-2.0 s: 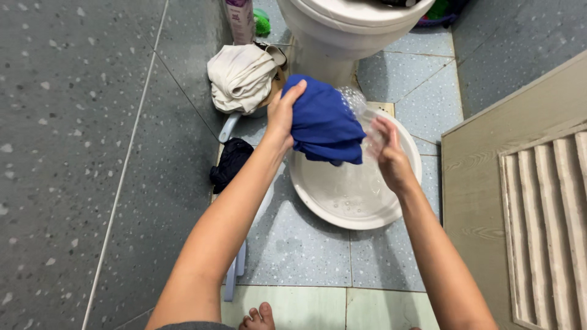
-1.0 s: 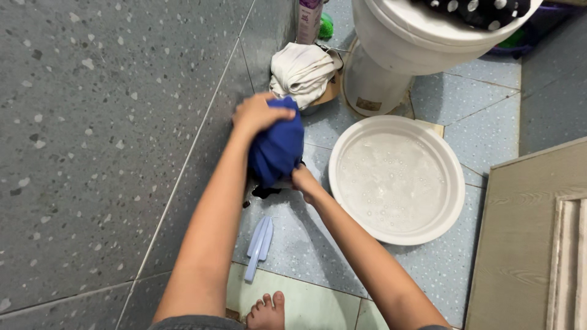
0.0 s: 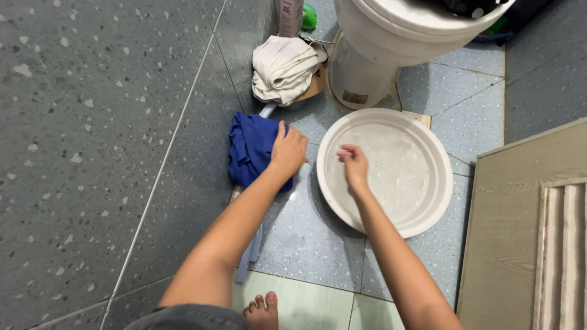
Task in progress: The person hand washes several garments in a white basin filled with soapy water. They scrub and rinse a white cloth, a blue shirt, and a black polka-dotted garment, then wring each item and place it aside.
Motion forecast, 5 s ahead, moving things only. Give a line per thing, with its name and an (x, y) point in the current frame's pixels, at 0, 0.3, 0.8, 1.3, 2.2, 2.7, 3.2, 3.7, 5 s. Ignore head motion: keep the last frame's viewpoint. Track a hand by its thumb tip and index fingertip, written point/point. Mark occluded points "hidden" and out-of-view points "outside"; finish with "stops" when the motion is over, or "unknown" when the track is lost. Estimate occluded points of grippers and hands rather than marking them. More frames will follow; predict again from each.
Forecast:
blue shirt: (255, 149) (263, 160) (261, 166) (262, 164) (259, 165) (255, 158) (269, 163) (307, 129) (310, 171)
left hand: (304, 156)/(299, 140) (296, 139)/(293, 142) (280, 131)/(281, 140) (279, 131)/(282, 139) (293, 132)/(285, 140) (300, 129)/(295, 136) (291, 127)/(290, 135) (331, 42)/(346, 54) (374, 178)/(369, 174)
right hand: (344, 153)/(341, 148) (301, 155)/(306, 147) (285, 142)/(283, 141) (285, 140)/(282, 142) (300, 130)/(290, 134) (301, 133)/(292, 136) (307, 140)/(302, 140) (331, 130)/(360, 95) (384, 179)/(381, 180)

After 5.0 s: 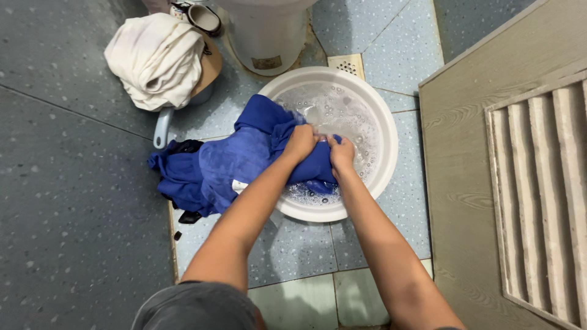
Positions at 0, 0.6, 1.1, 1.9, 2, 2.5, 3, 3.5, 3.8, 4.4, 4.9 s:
blue shirt: (249, 158) (249, 160) (233, 164) (242, 161) (243, 160) (240, 158) (233, 170) (219, 183) (168, 223) (173, 226) (122, 180)
left hand: (319, 138)/(313, 135) (317, 113)/(323, 124) (330, 124)/(323, 134) (315, 116)/(315, 121) (319, 127)/(316, 128) (318, 128)/(316, 125) (331, 116)/(331, 122) (315, 161)/(296, 111) (283, 95)/(267, 72) (265, 94)/(255, 87) (135, 64)/(98, 48)
right hand: (328, 136)/(327, 137) (347, 125)/(334, 128) (331, 129)/(321, 130) (344, 125)/(331, 129) (340, 128)/(332, 131) (337, 129)/(332, 130) (349, 112)/(334, 119) (351, 71)/(328, 98) (401, 79)/(403, 67) (252, 130)/(292, 104) (204, 181)/(223, 126)

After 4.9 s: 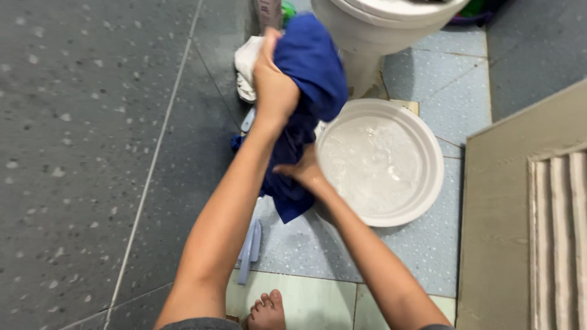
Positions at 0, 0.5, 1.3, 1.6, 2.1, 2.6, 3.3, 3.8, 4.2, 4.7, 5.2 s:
blue shirt: (301, 105) (244, 106) (252, 156) (252, 150) (267, 147) stops
black polka-dotted garment: hidden outside outside outside outside outside (390, 172) (382, 180) (366, 191) (364, 191) (393, 184)
dark navy garment: hidden hidden outside outside outside outside (380, 126) (370, 138) (375, 137) (379, 132) (413, 137)
left hand: (303, 50)/(286, 35) (226, 83)/(230, 61) (269, 158)/(262, 121) (273, 145)/(264, 111) outside outside (378, 157)/(383, 155) (365, 149)/(376, 118) (358, 169)/(369, 132) (357, 155)/(365, 133) (377, 211)/(390, 182)
right hand: (276, 162)/(307, 122) (259, 147)/(270, 123) (279, 156)/(283, 129) (285, 144)/(288, 122) (398, 40)/(415, 21) (445, 51)/(437, 44) (433, 137)/(422, 128) (391, 152)/(416, 133) (360, 162)/(389, 143) (361, 163)/(386, 145) (393, 201)/(407, 155)

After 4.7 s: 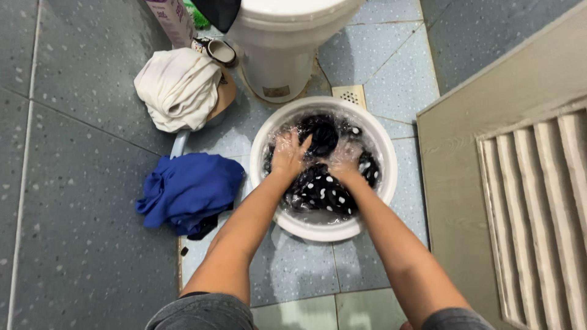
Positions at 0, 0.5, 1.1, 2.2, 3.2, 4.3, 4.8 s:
black polka-dotted garment: (326, 191) (348, 182) (337, 188) (338, 148) (300, 147) (298, 149) (229, 149)
dark navy garment: (314, 139) (309, 169) stops
left hand: (309, 156)/(312, 131) (339, 214)/(345, 181) (328, 198)/(332, 188) (316, 109)/(314, 94) (278, 147)/(305, 148) (286, 134)/(291, 113) (231, 121)/(216, 86)
right hand: (319, 160)/(338, 135) (354, 197)/(357, 146) (344, 182)/(347, 160) (411, 139)/(423, 94) (323, 137)/(330, 128) (331, 127)/(303, 125) (273, 126)/(240, 129)

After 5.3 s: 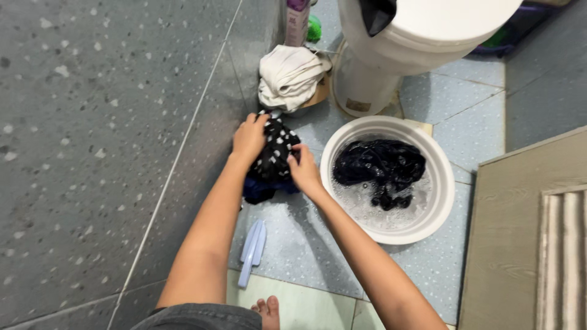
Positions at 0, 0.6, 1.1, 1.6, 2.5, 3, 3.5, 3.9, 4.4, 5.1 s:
black polka-dotted garment: (273, 148) (267, 147) (294, 138) stops
dark navy garment: (380, 167) (380, 167) (385, 170) (376, 177) (446, 149) (413, 163) (375, 188) (375, 185) (403, 169) (457, 142)
left hand: (261, 132)/(267, 113) (292, 148)/(288, 125) (354, 170)/(368, 145) (345, 196)/(368, 176) (426, 97)/(435, 87) (396, 101)/(418, 88) (360, 208)/(380, 167) (365, 203)/(379, 169) (379, 192)/(370, 141) (397, 119)/(392, 111)
right hand: (289, 155)/(296, 145) (275, 175)/(287, 148) (369, 189)/(399, 159) (382, 208)/(381, 189) (415, 156)/(477, 133) (433, 166)/(444, 156) (368, 216)/(394, 177) (370, 208)/(396, 179) (413, 163)/(420, 145) (485, 178)/(528, 148)

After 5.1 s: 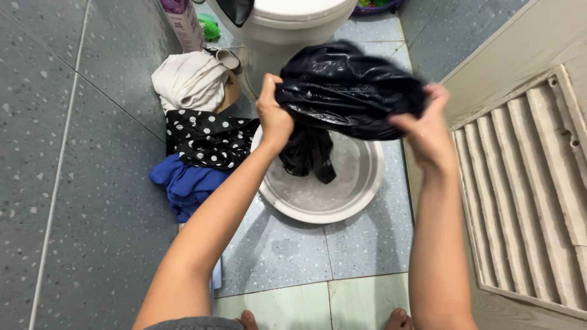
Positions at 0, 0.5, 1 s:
dark navy garment: (339, 99) (326, 102) (319, 108)
left hand: (293, 91)/(284, 84) (332, 91)/(315, 86) (283, 134)/(299, 136)
right hand: (385, 124)/(416, 84) (303, 143)/(310, 124) (351, 98)/(345, 93)

